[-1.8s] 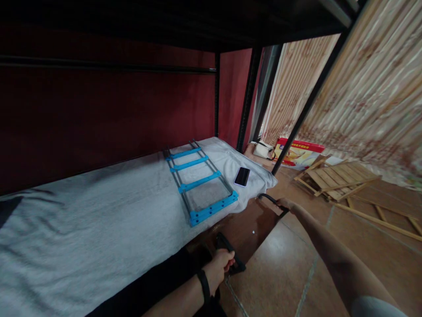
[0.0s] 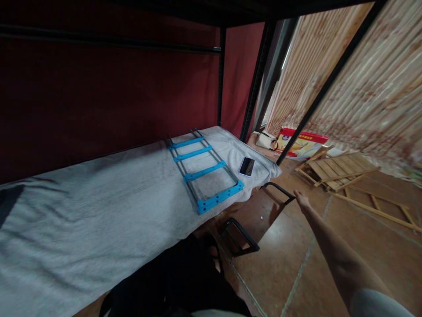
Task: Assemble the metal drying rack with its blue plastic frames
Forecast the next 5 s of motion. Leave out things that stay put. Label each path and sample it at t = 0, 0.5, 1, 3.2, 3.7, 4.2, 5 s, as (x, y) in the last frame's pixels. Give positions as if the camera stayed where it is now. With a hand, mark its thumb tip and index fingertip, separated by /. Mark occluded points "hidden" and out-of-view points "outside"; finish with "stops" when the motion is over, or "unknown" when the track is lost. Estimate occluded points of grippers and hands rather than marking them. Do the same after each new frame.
rack side frame with blue plastic crossbars: (202, 169) (202, 169) (202, 169) (140, 187) (162, 185) (164, 189) (167, 196)

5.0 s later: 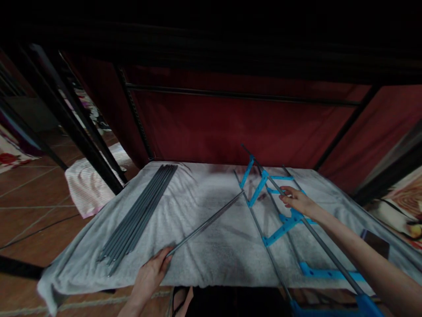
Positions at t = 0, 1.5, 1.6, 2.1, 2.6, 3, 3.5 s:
rack side frame with blue plastic crossbars: (282, 227) (292, 241) stops
gray metal rod: (201, 227) (186, 239) (186, 237) (167, 230) (171, 225) (170, 221) (170, 221)
left hand: (168, 258)/(174, 250) (201, 230)/(206, 221) (210, 226)/(214, 218) (201, 217)/(208, 209) (203, 215)/(211, 206) stops
right hand: (279, 198)/(277, 192) (257, 187)/(258, 184) (256, 186)/(255, 182) (262, 187)/(259, 185) (261, 186)/(258, 182) (260, 187)/(255, 179) (261, 188)/(256, 179)

